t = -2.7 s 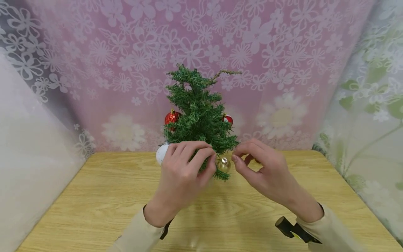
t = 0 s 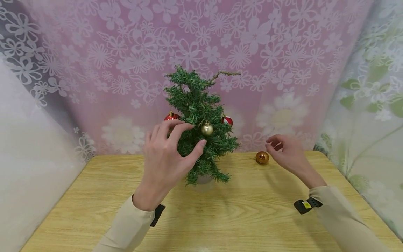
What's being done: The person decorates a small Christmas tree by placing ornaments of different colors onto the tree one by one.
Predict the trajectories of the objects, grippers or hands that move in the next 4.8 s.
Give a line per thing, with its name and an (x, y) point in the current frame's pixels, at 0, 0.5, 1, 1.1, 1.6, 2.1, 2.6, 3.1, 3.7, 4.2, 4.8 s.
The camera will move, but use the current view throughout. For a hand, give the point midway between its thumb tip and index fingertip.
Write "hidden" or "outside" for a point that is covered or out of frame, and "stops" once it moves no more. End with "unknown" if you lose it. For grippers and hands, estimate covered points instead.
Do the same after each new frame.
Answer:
shiny copper ball ornament: (262, 158) (262, 158) (262, 158) (262, 158) (263, 159) (265, 160) (268, 161) (272, 162) (271, 165) (267, 166) (256, 172)
left hand: (201, 135) (198, 135) (192, 134) (191, 134) (190, 133) (184, 136) (193, 152) (193, 152) (192, 154) (190, 155) (181, 151)
right hand: (269, 145) (266, 150) (264, 154) (264, 156) (265, 159) (265, 160) (268, 161) (272, 164) (271, 167) (269, 168) (260, 174)

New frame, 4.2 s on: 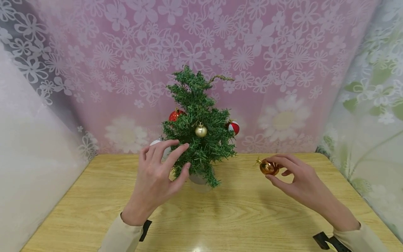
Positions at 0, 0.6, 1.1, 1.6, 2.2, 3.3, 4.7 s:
shiny copper ball ornament: (269, 167) (259, 173) (250, 176) (242, 180) (236, 186) (247, 198) (222, 178)
left hand: (193, 155) (184, 151) (187, 152) (209, 178) (219, 186) (220, 188) (211, 159)
right hand: (271, 170) (262, 176) (254, 179) (247, 183) (239, 190) (234, 196) (222, 159)

